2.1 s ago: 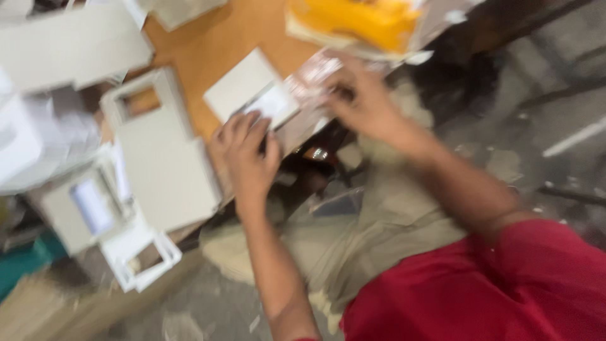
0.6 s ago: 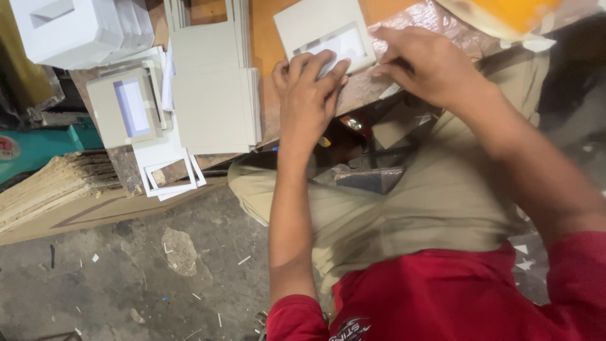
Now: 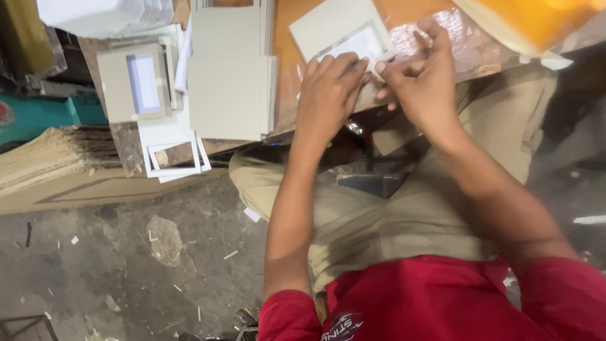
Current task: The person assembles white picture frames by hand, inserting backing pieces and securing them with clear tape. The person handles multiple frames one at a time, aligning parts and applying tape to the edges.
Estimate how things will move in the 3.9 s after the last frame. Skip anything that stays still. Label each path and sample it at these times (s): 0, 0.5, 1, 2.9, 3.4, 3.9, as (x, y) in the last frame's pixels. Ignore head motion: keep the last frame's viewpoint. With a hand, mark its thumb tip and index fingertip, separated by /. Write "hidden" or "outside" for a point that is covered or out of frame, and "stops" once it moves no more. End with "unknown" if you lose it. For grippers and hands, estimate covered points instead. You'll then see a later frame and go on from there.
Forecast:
grey-white cardboard window frame: (342, 38) (343, 38) (346, 38) (353, 39) (354, 39) (356, 35)
left hand: (365, 80)/(365, 62) (364, 74)/(358, 58) (362, 70)/(359, 62) (355, 70)/(343, 20) (354, 70)/(341, 18) (358, 69)/(333, 2)
right hand: (382, 65)/(421, 24) (380, 57)/(416, 24) (379, 50)/(410, 23) (379, 52)/(402, 31) (377, 48)/(401, 31) (380, 50)/(407, 27)

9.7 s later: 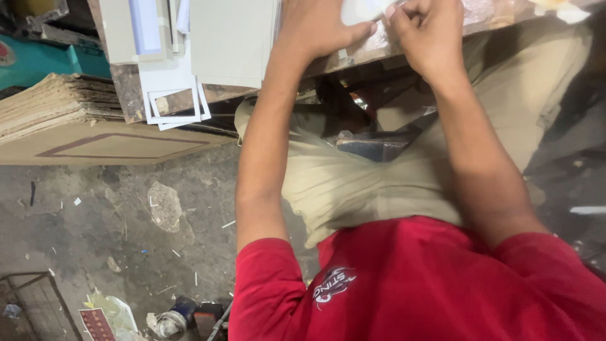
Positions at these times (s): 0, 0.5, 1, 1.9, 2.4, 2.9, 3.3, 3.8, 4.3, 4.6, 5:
grey-white cardboard window frame: (365, 8) (367, 4) (370, 0) outside outside outside outside outside outside outside outside
small piece of tape: hidden hidden hidden hidden hidden hidden hidden hidden hidden (484, 32) (412, 49)
right hand: (392, 6)/(396, 23) (394, 6)/(396, 19) (394, 11)/outside outside unknown

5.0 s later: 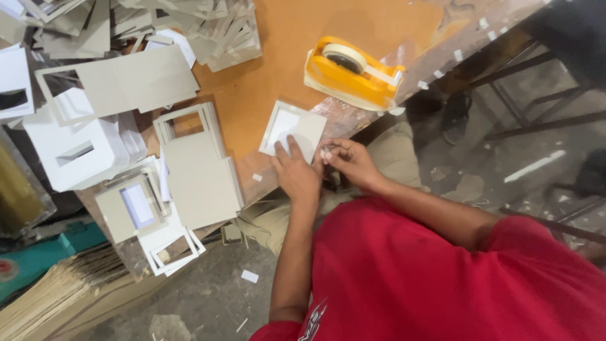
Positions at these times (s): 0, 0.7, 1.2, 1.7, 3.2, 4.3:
grey-white cardboard window frame: (294, 134) (301, 128) (300, 127) (301, 129) (300, 125) (335, 154)
left hand: (318, 149)/(288, 136) (322, 149)/(294, 131) (321, 149)/(294, 131) (322, 150)/(295, 132) (317, 151)/(292, 127) (338, 180)/(313, 129)
right hand: (327, 155)/(322, 146) (327, 168)/(329, 164) (328, 169)/(330, 172) (329, 173)/(330, 173) (319, 139)/(335, 124) (336, 148)/(344, 137)

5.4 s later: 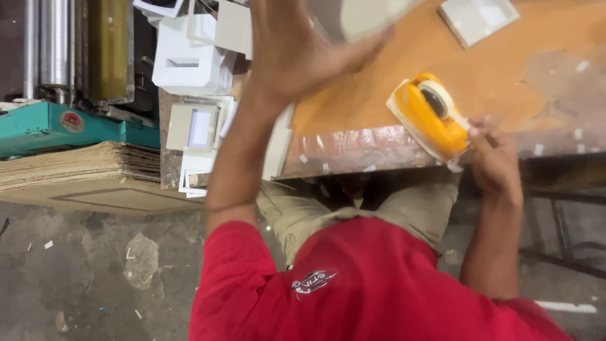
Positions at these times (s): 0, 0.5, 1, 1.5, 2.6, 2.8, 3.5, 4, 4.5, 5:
grey-white cardboard window frame blank: (278, 142) (278, 142) (278, 142) (237, 138) (282, 148) (324, 140) (324, 132) (350, 149) (306, 130) (324, 123)
strip of tape: (462, 123) (466, 122) (465, 133) hidden (405, 140) (372, 122) (389, 124) (393, 117) (391, 120) (397, 124)
right hand: (474, 131)/(471, 125) (486, 130)/(476, 116) (487, 143)/(481, 140) (462, 117)/(468, 115) (383, 163)/(408, 140) (359, 150)/(377, 127) (369, 138)/(391, 122) (370, 138)/(388, 121) (371, 140)/(391, 121) (375, 130)/(399, 119)

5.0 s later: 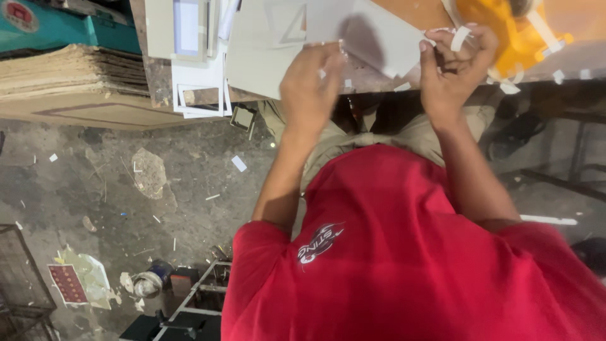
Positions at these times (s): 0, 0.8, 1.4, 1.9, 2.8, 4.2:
grey-white cardboard window frame blank: (360, 33) (357, 80) (358, 57) (355, 53) (353, 53) (349, 50)
strip of tape: (460, 38) (443, 52) (456, 28) (440, 28) (411, 44) (403, 50)
left hand: (345, 58)/(338, 44) (381, 44)/(383, 31) (391, 47)/(400, 29) (384, 48)/(393, 25) (386, 57)/(393, 33) (384, 57)/(395, 35)
right hand: (424, 45)/(466, 30) (439, 54)/(445, 51) (459, 39)/(455, 31) (432, 38)/(427, 36) (419, 49)/(429, 56) (413, 52)/(429, 56)

